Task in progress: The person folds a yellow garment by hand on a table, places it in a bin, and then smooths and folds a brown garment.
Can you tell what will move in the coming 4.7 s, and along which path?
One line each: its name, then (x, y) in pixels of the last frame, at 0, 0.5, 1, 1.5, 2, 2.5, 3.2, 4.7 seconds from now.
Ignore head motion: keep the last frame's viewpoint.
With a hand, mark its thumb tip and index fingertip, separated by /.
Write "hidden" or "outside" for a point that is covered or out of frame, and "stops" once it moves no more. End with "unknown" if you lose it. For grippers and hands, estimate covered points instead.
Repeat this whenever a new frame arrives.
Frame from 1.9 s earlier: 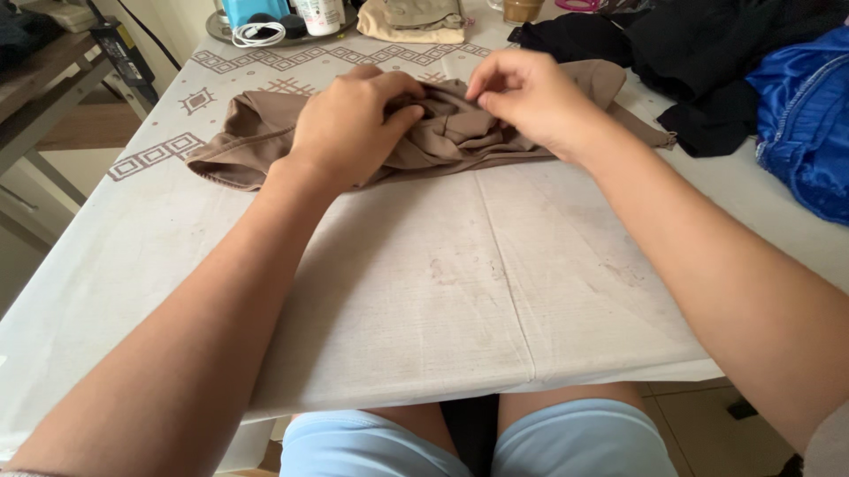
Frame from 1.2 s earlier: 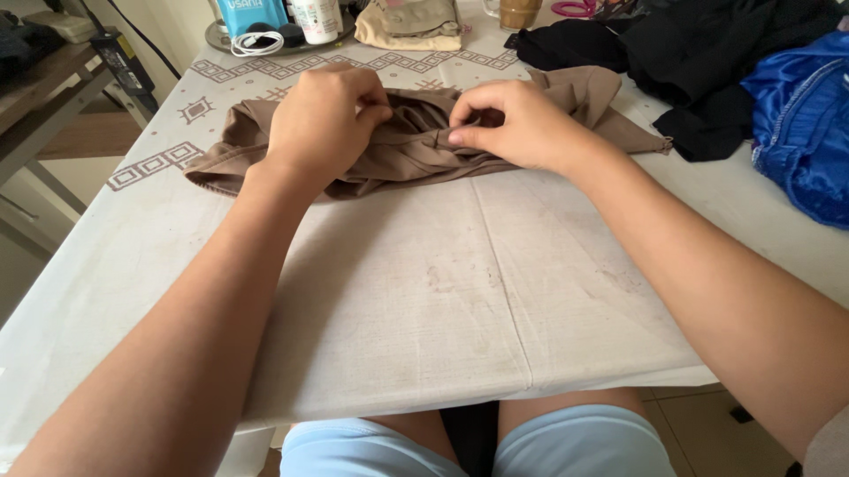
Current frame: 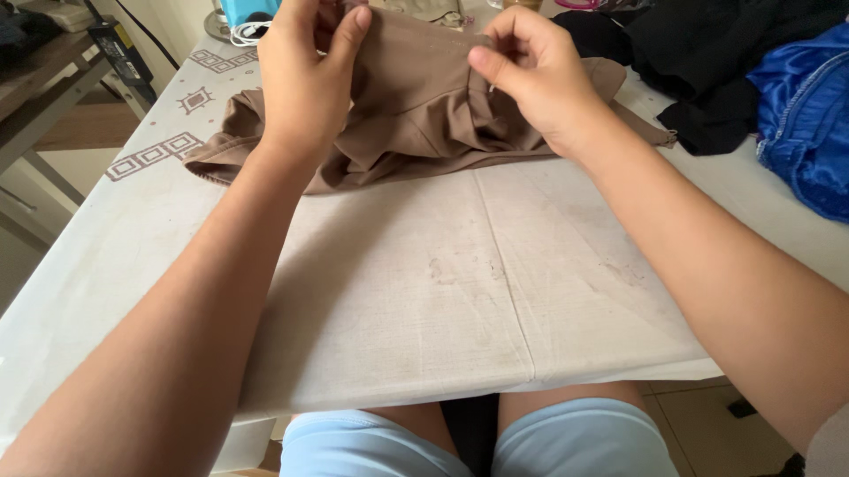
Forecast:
brown garment: (419, 109) (442, 103) (430, 107) (436, 112) (437, 108) (420, 118) (435, 86) (444, 89)
left hand: (367, 14)/(349, 13) (396, 103)/(383, 84) (357, 35)/(349, 32) (391, 126)/(380, 67) (370, 132)/(349, 107) (399, 83)/(390, 57) (288, 92)/(284, 58) (366, 69)/(396, 42)
right hand: (470, 61)/(481, 55) (520, 12)/(515, 14) (523, 34)/(529, 20) (548, 24)/(544, 15) (591, 23)/(597, 6) (433, 140)/(437, 87) (596, 16)/outside (526, 30)/(532, 15)

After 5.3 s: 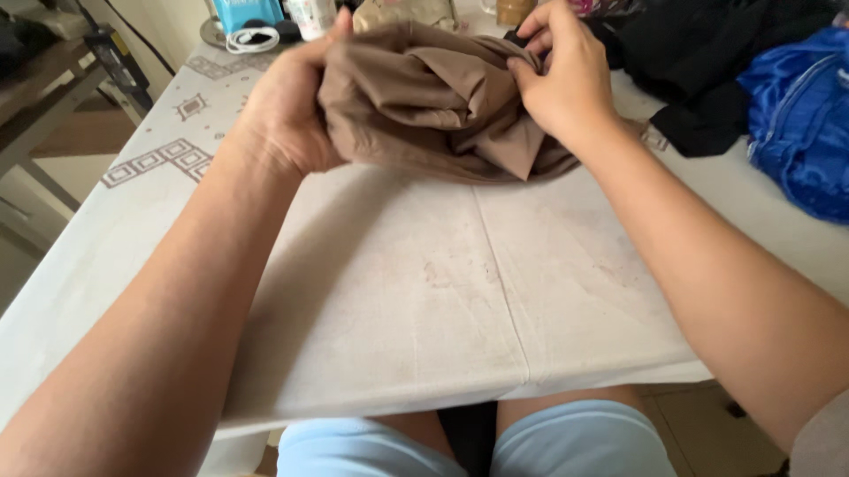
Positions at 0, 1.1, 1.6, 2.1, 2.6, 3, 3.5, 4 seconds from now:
brown garment: (440, 101) (444, 137) (449, 124) (431, 110) (414, 114) (439, 127) (449, 134) (445, 139)
left hand: (344, 8)/(403, 40) (404, 103)/(396, 69) (386, 109)/(384, 77) (310, 15)/(303, 12) (256, 34)/(275, 31) (392, 68)/(354, 29) (377, 98)/(371, 102) (370, 111)/(362, 87)
right hand: (515, 59)/(526, 31) (453, 102)/(462, 91) (476, 62)/(485, 61) (452, 68)/(473, 49) (452, 70)/(481, 71) (473, 57)/(486, 58) (492, 48)/(497, 50) (489, 62)/(498, 65)

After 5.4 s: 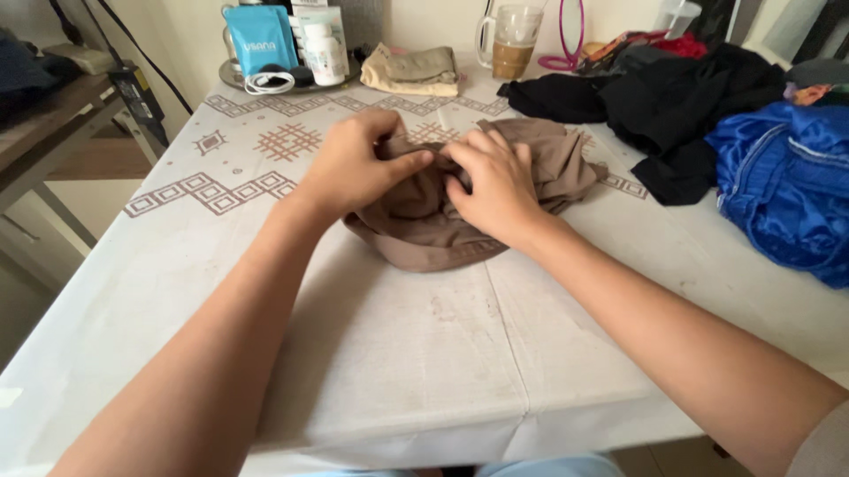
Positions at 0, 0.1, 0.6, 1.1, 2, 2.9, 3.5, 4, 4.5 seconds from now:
brown garment: (444, 199) (437, 200) (427, 174) (404, 173) (424, 186) (392, 174) (414, 160) (409, 188) (418, 147)
left hand: (425, 160)/(391, 148) (431, 159)/(398, 147) (373, 97)/(359, 84) (278, 81)/(263, 72) (390, 182)/(386, 141) (293, 72)/(300, 112) (315, 73)/(299, 89) (346, 227)/(350, 154) (316, 114)/(311, 107)
right hand: (452, 183)/(446, 161) (454, 183)/(448, 161) (455, 164)/(472, 113) (463, 160)/(465, 129) (505, 135)/(507, 123) (467, 177)/(473, 112) (575, 71)/(581, 69) (501, 181)/(504, 138) (564, 91)/(567, 67)

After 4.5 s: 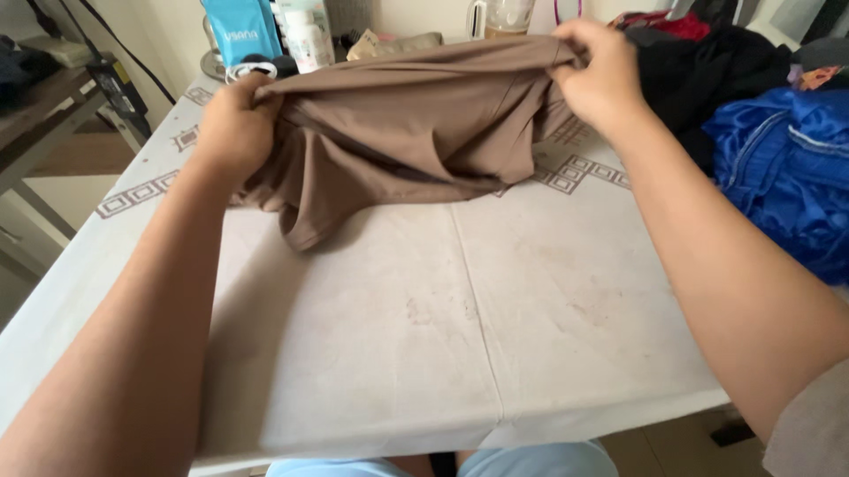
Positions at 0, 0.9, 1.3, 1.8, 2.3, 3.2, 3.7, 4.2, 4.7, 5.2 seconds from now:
brown garment: (398, 133) (409, 31) (404, 140) (428, 183) (434, 176) (412, 181) (413, 184) (404, 167) (411, 157) (417, 161)
left hand: (285, 100)/(281, 93) (263, 23)/outside (276, 216)/(283, 170) (256, 209)/(275, 186) (297, 196)/(300, 148) (281, 160)/(252, 142) (285, 162)/(270, 144) (249, 151)/(237, 133) (239, 135)/(221, 122) (246, 150)/(221, 122)
right hand: (554, 66)/(556, 39) (563, 15)/outside (600, 176)/(561, 153) (607, 200)/(604, 194) (635, 166)/(614, 144) (426, 193)/(401, 145) (372, 175)/(360, 147) (510, 147)/(514, 122) (579, 55)/(591, 44) (599, 65)/(593, 40)

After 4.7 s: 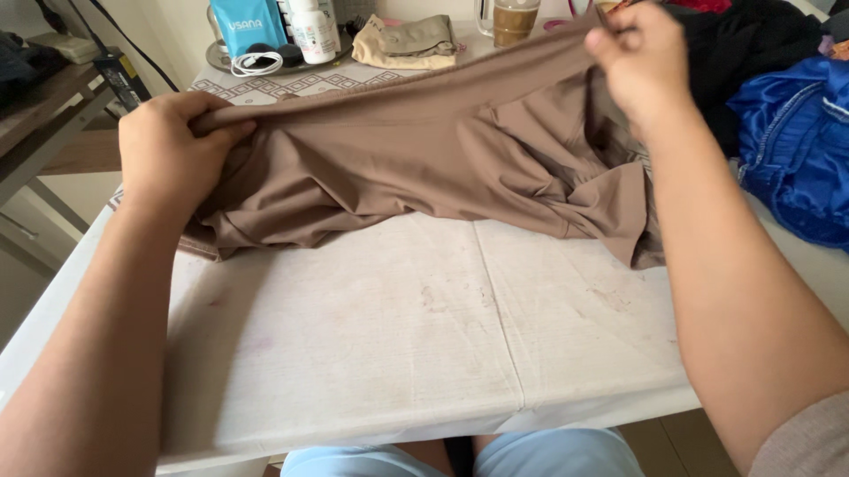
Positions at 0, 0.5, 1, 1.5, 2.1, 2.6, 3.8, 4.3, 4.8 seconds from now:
brown garment: (418, 148) (425, 153) (425, 158) (429, 151) (427, 148) (404, 127) (390, 170) (408, 177) (410, 181)
left hand: (245, 127)/(227, 114) (252, 142)/(227, 114) (327, 200)/(324, 187) (329, 224)/(339, 193) (255, 182)/(258, 145) (201, 128)/(200, 102) (189, 190)/(184, 192) (191, 178)/(164, 175) (214, 199)/(251, 199)
right hand: (589, 43)/(602, 32) (610, 53)/(604, 27) (529, 143)/(522, 135) (571, 201)/(546, 180) (618, 217)/(583, 156) (617, 173)/(585, 130) (604, 147)/(584, 114) (661, 162)/(635, 125) (543, 93)/(542, 65)

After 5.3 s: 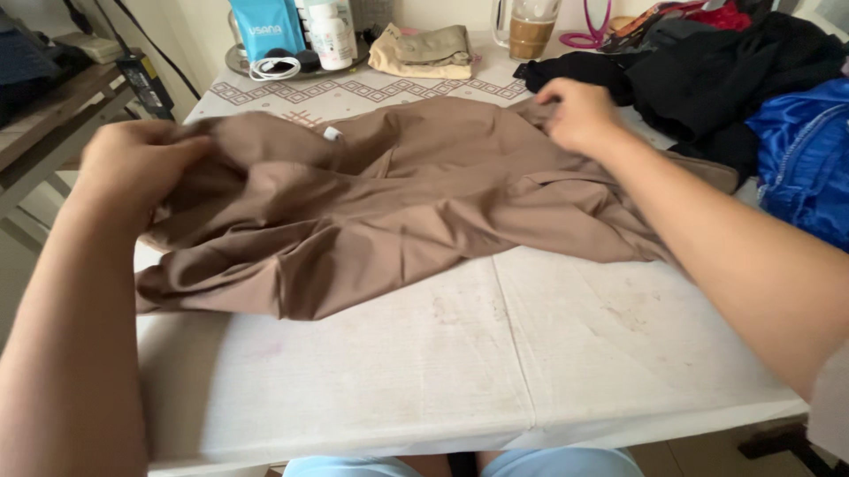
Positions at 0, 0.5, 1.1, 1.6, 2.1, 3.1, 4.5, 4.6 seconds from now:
brown garment: (405, 196) (403, 193) (415, 191) (422, 188) (418, 178) (370, 192) (381, 230) (388, 231)
left hand: (203, 151)/(193, 148) (202, 153)/(171, 131) (318, 204)/(319, 174) (306, 175)/(287, 156) (282, 139)/(271, 124) (461, 234)/(460, 162) (320, 241)/(264, 210) (328, 241)/(279, 207)
right hand: (547, 127)/(544, 102) (585, 147)/(598, 120) (572, 178)/(565, 156) (530, 189)/(523, 170) (559, 185)/(547, 147) (467, 221)/(453, 182) (477, 142)/(464, 127) (490, 147)/(468, 133)

